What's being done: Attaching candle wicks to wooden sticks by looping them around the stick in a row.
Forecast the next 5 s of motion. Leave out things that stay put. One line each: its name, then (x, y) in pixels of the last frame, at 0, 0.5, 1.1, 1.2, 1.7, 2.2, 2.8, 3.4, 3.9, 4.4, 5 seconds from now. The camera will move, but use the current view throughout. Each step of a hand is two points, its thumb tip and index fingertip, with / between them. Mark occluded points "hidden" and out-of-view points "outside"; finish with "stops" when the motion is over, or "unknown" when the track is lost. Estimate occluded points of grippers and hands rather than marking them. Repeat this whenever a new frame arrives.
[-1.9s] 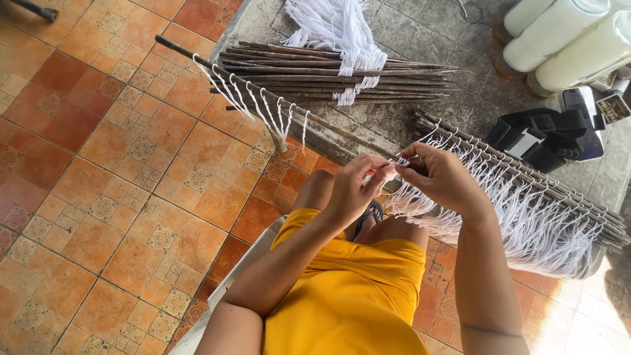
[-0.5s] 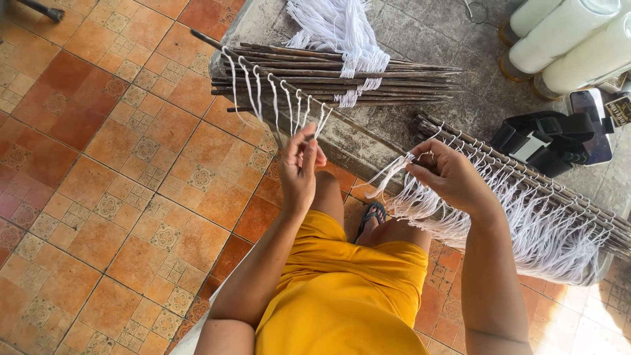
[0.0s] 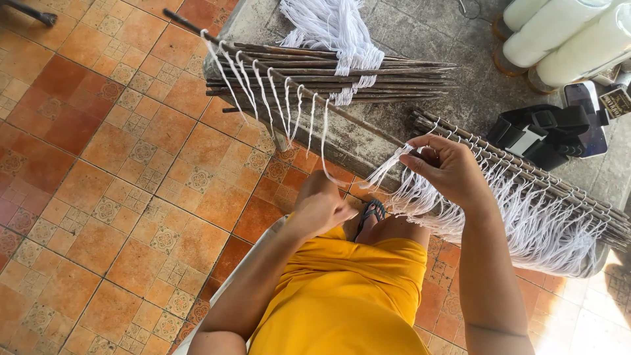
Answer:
wooden stick with white wicks: (296, 86) (275, 88) (286, 104) (285, 100) (290, 101) (280, 102) (276, 113) (289, 112) (286, 113) (288, 99) (283, 99)
left hand: (349, 216)/(340, 225) (389, 171)/(388, 163) (322, 138)/(333, 138) (311, 137)/(322, 135) (323, 146)/(329, 143) (350, 160)/(348, 155) (319, 146)/(331, 146) (327, 148)/(336, 150) (342, 158)/(349, 166) (329, 217)/(324, 217) (369, 151)/(378, 150)
right hand: (407, 160)/(407, 149) (393, 165)/(394, 159) (395, 171)/(395, 167) (395, 172)/(398, 170) (394, 169)/(393, 163) (388, 171)/(390, 162) (382, 174)/(384, 164) (389, 169)/(390, 163) (391, 167)/(393, 160) (403, 158)/(405, 152) (404, 169)/(404, 162)

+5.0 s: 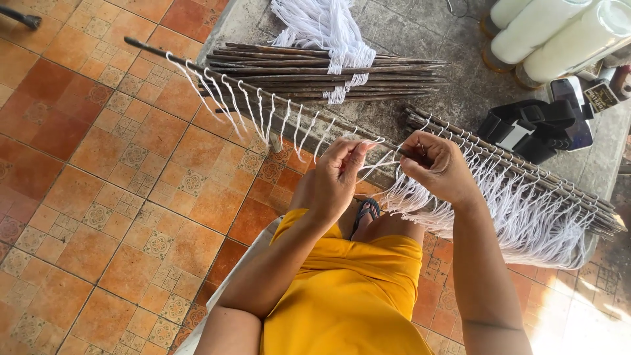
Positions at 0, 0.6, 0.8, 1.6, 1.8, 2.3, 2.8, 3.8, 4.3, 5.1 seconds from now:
wooden stick with white wicks: (276, 99) (279, 104) (282, 95) (282, 116) (285, 106) (308, 123) (314, 127) (319, 127) (318, 128) (383, 196)
left hand: (363, 149)/(372, 147) (379, 160)/(386, 162) (365, 153)/(368, 157) (374, 159)/(372, 179) (364, 186)/(358, 199) (304, 176)/(307, 172) (273, 145)/(258, 117) (357, 168)/(352, 131) (391, 180)/(397, 142) (383, 194)/(396, 175)
right hand: (398, 165)/(398, 158) (394, 154)/(402, 164) (402, 156)/(402, 163) (403, 147)/(407, 168) (418, 137)/(415, 160) (427, 138)/(427, 157) (428, 139)/(425, 159) (435, 140)/(436, 165) (438, 140)/(436, 164) (543, 220)/(528, 244)

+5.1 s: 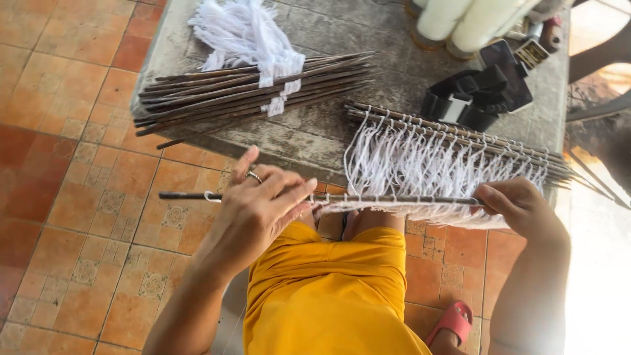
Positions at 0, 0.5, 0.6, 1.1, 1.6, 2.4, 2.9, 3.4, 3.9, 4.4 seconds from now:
wooden stick with white wicks: (330, 198) (457, 225) (485, 197) (456, 132) stops
left hand: (307, 202)/(312, 182) (434, 214)/(451, 209) (436, 179)/(455, 176) (439, 131)/(437, 128) (443, 133)/(448, 119) (447, 133)/(451, 119) (452, 137)/(460, 115) (447, 141)/(457, 123) (443, 153)/(441, 123) (383, 164)/(364, 136)
right hand: (481, 190)/(475, 216) outside outside (481, 150)/(506, 132) (470, 146)/(499, 129) (560, 175)/(562, 150) (554, 165)/(562, 139) (522, 148)/(536, 140) (518, 151)/(533, 145) (409, 145)/(433, 112)

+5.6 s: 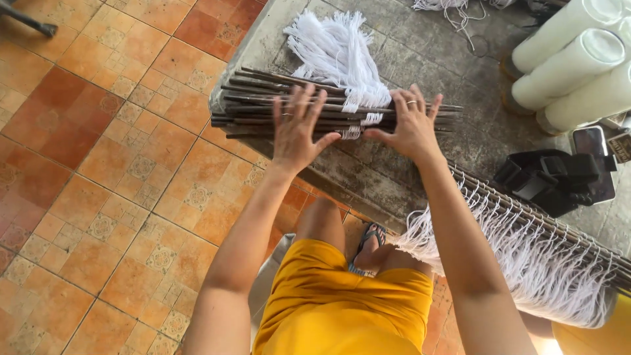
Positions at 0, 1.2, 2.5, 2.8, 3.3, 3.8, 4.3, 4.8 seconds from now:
wooden stick with white wicks: hidden hidden (306, 138) (312, 122) (294, 123) (298, 141) (308, 151) (315, 158)
left hand: (341, 134)/(326, 92) (292, 102)/(291, 90) (404, 210)/(416, 180) (398, 246)/(405, 234) (418, 234)/(413, 210) (386, 209)/(387, 210) (403, 217)/(402, 218) (371, 201)/(386, 202)
right hand: (364, 138)/(389, 94) (436, 94)/(441, 91) (440, 222)/(432, 208) (431, 215)/(430, 207) (416, 220)/(414, 215) (420, 222)/(420, 219) (423, 224)/(423, 225) (429, 226)/(427, 228)

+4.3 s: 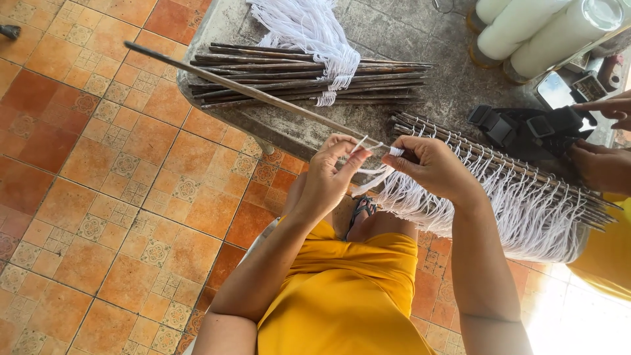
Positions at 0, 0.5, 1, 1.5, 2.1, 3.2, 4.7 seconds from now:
wooden stick with white wicks: (271, 101) (281, 109) (282, 114) (304, 130) (325, 138) (265, 110) (266, 106)
left hand: (367, 154)/(367, 158) (337, 144)/(352, 144) (331, 152)/(329, 143) (259, 130)/(262, 119) (217, 118)/(206, 90) (372, 191)/(363, 164) (370, 182)/(366, 164)
right hand: (389, 162)/(390, 165) (395, 165)/(395, 168) (389, 168)/(389, 170) (403, 180)/(399, 181) (424, 189)/(419, 189) (380, 173)/(378, 170) (379, 174)/(378, 169)

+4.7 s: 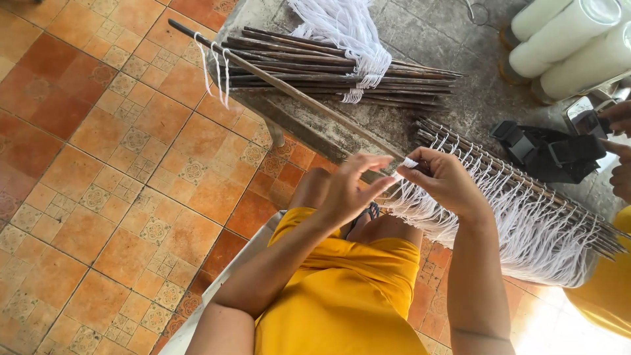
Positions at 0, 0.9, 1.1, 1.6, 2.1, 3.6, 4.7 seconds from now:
wooden stick with white wicks: (298, 96) (316, 123) (305, 112) (296, 110) (306, 115) (297, 93) (281, 98)
left hand: (395, 183)/(392, 165) (239, 109)/(245, 108) (300, 134)/(307, 130) (328, 141)/(335, 145) (242, 113)/(235, 103) (383, 173)/(387, 169) (390, 171)/(388, 173)
right hand: (403, 177)/(402, 171) (414, 184)/(415, 186) (408, 182)/(404, 176) (398, 178)/(394, 176) (407, 184)/(404, 171) (395, 169)/(394, 163) (385, 171)/(385, 162)

